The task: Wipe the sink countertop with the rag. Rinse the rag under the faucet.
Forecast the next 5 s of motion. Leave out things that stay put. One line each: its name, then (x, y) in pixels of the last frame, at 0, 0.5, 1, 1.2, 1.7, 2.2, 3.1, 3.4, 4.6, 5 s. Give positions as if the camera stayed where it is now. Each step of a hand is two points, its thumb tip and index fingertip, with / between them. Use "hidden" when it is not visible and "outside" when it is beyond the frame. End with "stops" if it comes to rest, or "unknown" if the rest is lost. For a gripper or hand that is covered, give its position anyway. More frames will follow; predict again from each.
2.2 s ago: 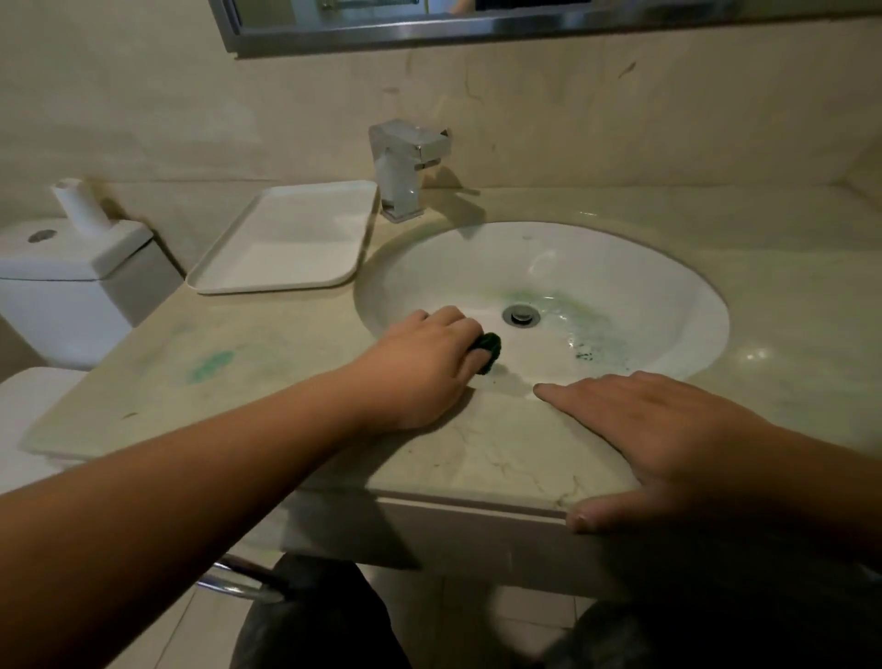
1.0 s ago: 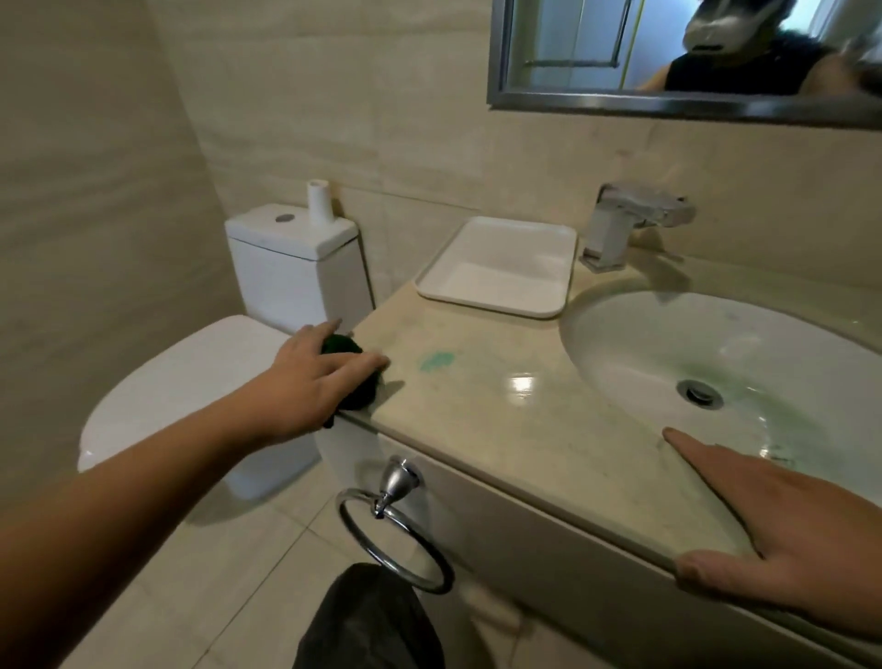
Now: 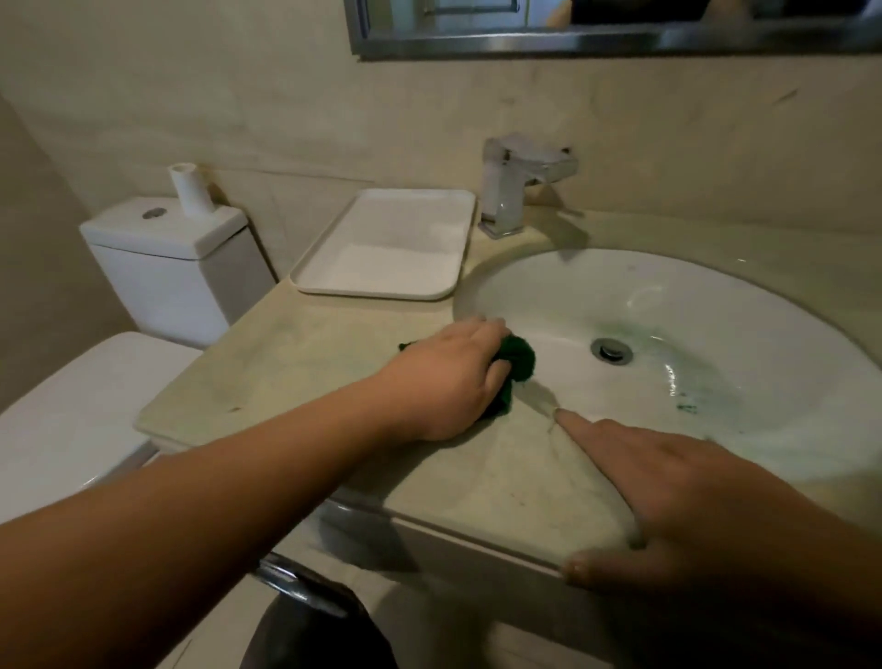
dark green rag: (507, 366) (265, 379) (572, 398) (483, 343) (245, 381) (496, 363) (288, 333) (346, 325) (612, 356) (544, 277)
left hand: (507, 361)/(507, 339) (249, 367)/(263, 339) (570, 383)/(549, 377) (491, 300)/(471, 300) (275, 414)/(279, 349) (503, 384)/(504, 340) (309, 350)/(300, 309) (366, 351)/(363, 302) (627, 359)/(606, 356) (552, 227)/(560, 235)
right hand: (601, 576)/(582, 400) (557, 575)/(548, 404) (566, 573)/(556, 412) (563, 570)/(556, 403) (554, 563)/(543, 405) (555, 569)/(549, 402) (554, 559)/(544, 397) (545, 554)/(531, 396) (737, 365)/(708, 372) (590, 171)/(589, 192)

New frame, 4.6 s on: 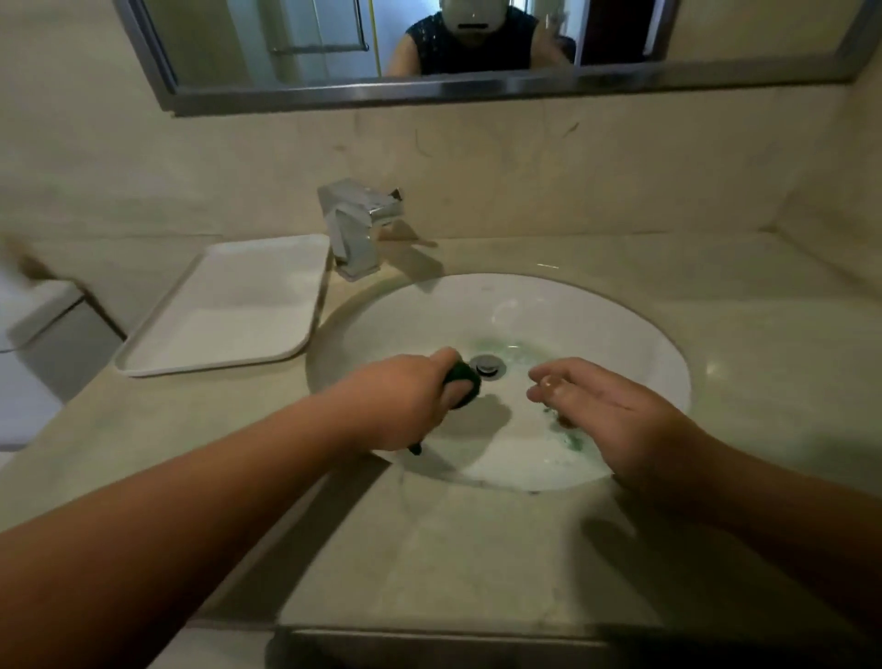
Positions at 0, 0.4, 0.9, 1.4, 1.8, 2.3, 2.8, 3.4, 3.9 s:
dark green rag: (460, 385) (389, 317) (387, 308) (415, 303) (430, 304) (424, 328) (415, 308) (408, 320) (431, 322)
left hand: (471, 386)/(458, 384) (387, 270)/(398, 275) (388, 266)/(392, 261) (393, 264)/(406, 243) (398, 273)/(397, 262) (390, 263)/(400, 257) (352, 276)/(372, 257) (377, 252)/(379, 254) (365, 239)/(370, 239)
right hand: (543, 383)/(524, 393) (415, 211)/(422, 230) (413, 187)/(430, 211) (413, 257)/(404, 252) (441, 239)/(438, 240) (392, 255)/(416, 271) (459, 244)/(456, 249) (390, 264)/(406, 280) (422, 307)/(422, 301)

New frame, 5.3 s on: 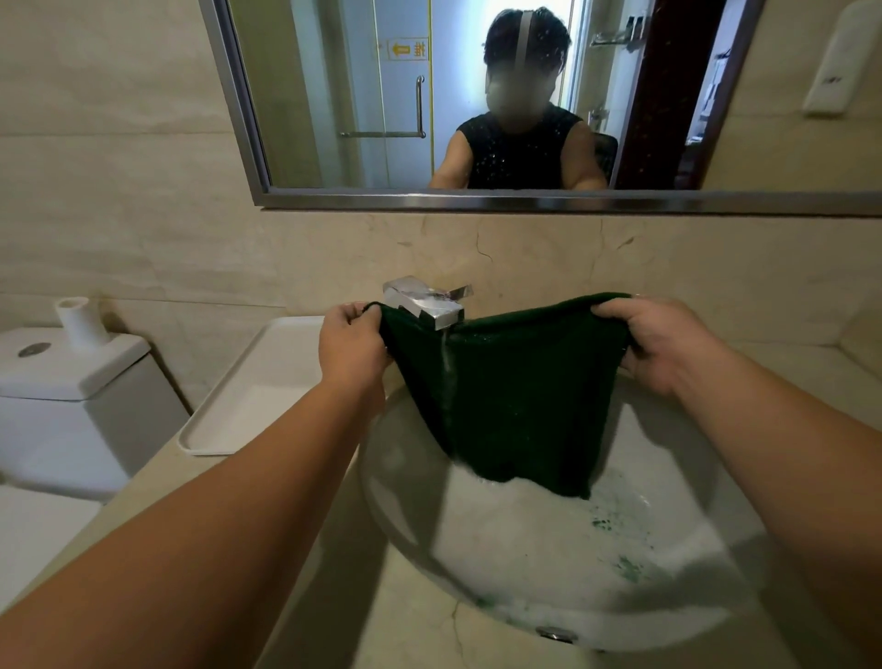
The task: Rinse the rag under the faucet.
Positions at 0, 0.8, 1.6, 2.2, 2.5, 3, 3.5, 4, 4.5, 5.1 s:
dark green rag: (513, 393) (494, 422) (496, 429) (611, 391) (622, 418) (584, 440) (624, 461) (611, 459) (576, 446) (613, 481)
left hand: (378, 316)/(379, 313) (442, 350)/(452, 352) (473, 354)/(469, 351) (572, 456)/(559, 430) (566, 455)/(558, 471) (601, 384)/(628, 421) (603, 497)/(588, 486) (557, 453)/(570, 444) (591, 499)/(582, 498) (599, 479)/(588, 466)
right hand: (591, 315)/(591, 308) (498, 351)/(493, 344) (485, 354)/(490, 351) (710, 266)/(717, 254) (767, 296)/(767, 297) (623, 402)/(604, 376) (633, 486)/(629, 473) (602, 464)/(594, 452) (593, 424)/(557, 358) (635, 531)/(658, 518)

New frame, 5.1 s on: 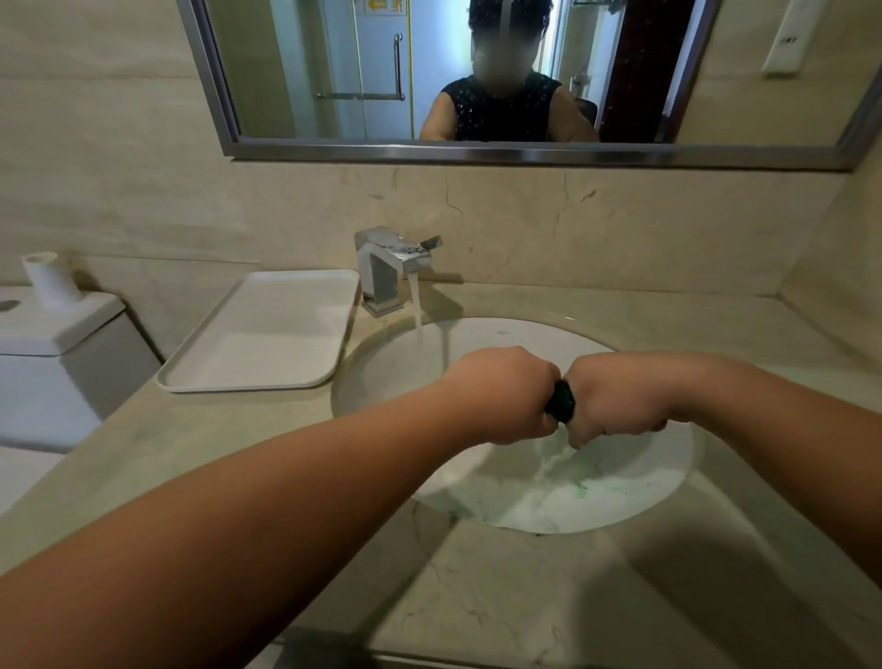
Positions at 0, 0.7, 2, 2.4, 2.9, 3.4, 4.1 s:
dark green rag: (560, 401) (485, 340) (461, 368) (423, 345) (415, 353) (444, 364) (418, 360)
left hand: (548, 401)/(539, 390) (503, 354)/(503, 354) (447, 387)/(440, 359) (421, 345)/(412, 331) (420, 321)/(411, 322) (434, 326)/(441, 307) (413, 289)/(405, 307)
right hand: (577, 442)/(596, 429) (535, 334)/(494, 272) (447, 394)/(457, 388) (429, 367)/(443, 338) (424, 327)/(427, 331) (448, 307)/(445, 290) (452, 302)/(431, 282)

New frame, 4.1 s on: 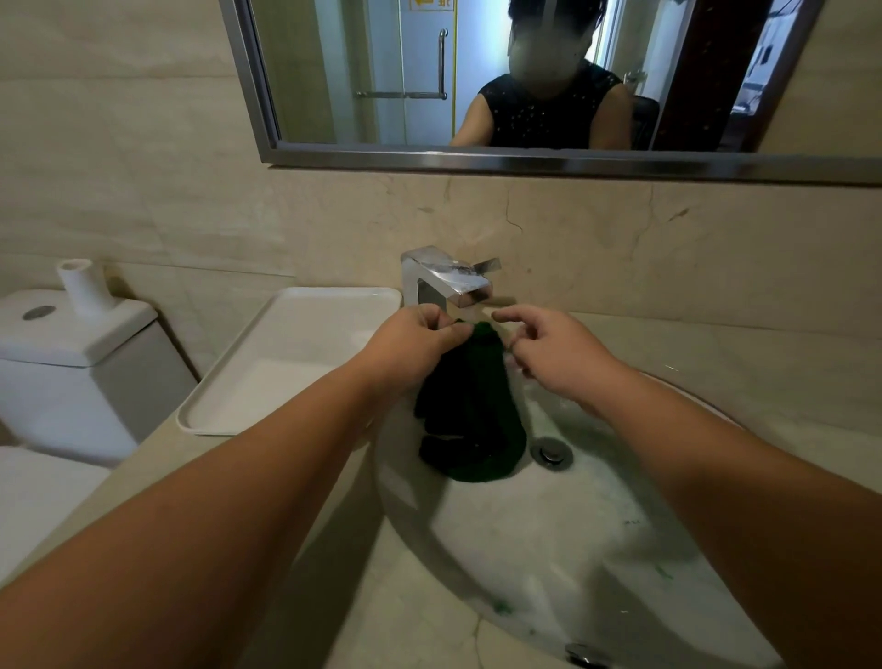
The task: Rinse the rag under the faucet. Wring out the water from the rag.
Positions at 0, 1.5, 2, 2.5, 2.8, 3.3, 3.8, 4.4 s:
dark green rag: (471, 407) (525, 391) (426, 407) (463, 401) (491, 416) (495, 414) (521, 426) (672, 409)
left hand: (470, 324)/(458, 344) (457, 325)/(439, 337) (390, 314)/(384, 320) (425, 317)/(423, 327) (461, 340)/(459, 336) (484, 340)/(472, 334) (527, 343)/(529, 341) (654, 270)/(655, 258)
right hand: (514, 339)/(488, 314) (570, 325)/(597, 324) (492, 360)/(485, 346) (571, 312)/(565, 299) (525, 286)/(515, 274) (510, 293)/(492, 268) (563, 338)/(536, 330) (702, 244)/(697, 218)

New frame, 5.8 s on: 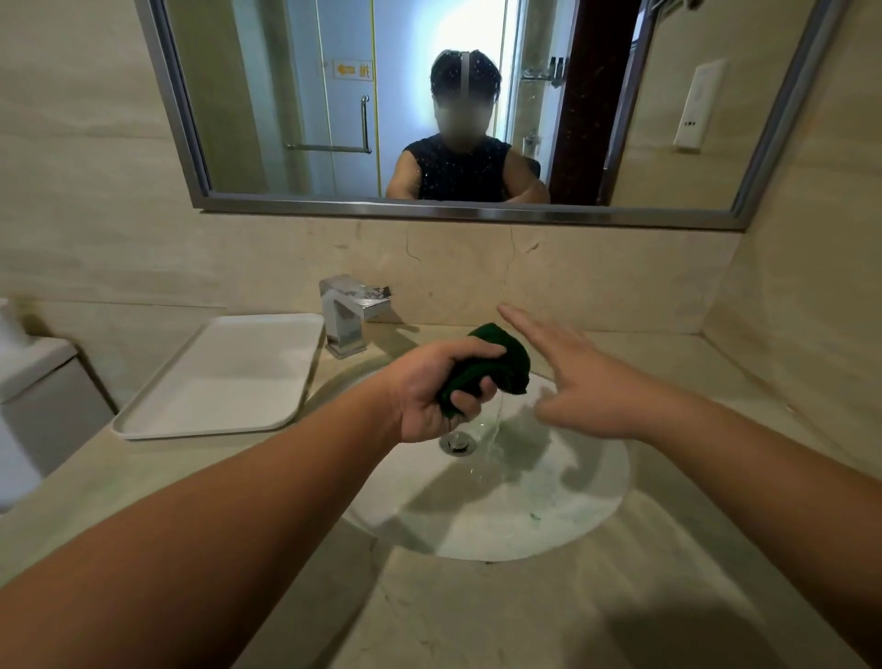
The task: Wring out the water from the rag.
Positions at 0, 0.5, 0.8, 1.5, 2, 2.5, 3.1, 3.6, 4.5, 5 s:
dark green rag: (492, 367) (562, 434) (544, 386) (506, 400) (502, 411) (449, 365) (477, 406) (456, 364) (444, 413) (473, 392)
left hand: (503, 358)/(507, 364) (522, 429)/(545, 401) (515, 392)/(509, 394) (497, 432)/(479, 423) (483, 414)/(490, 384) (464, 367)/(470, 379) (451, 395)/(454, 379) (446, 380)/(448, 368) (481, 435)/(442, 414) (448, 389)/(445, 399)
right hand: (536, 406)/(498, 310) (571, 468)/(552, 448) (534, 369)/(536, 364) (510, 416)/(497, 398) (494, 436)/(483, 424) (499, 397)/(457, 333) (480, 427)/(456, 402) (471, 374)/(464, 362) (484, 391)/(480, 384) (485, 390)/(492, 399)

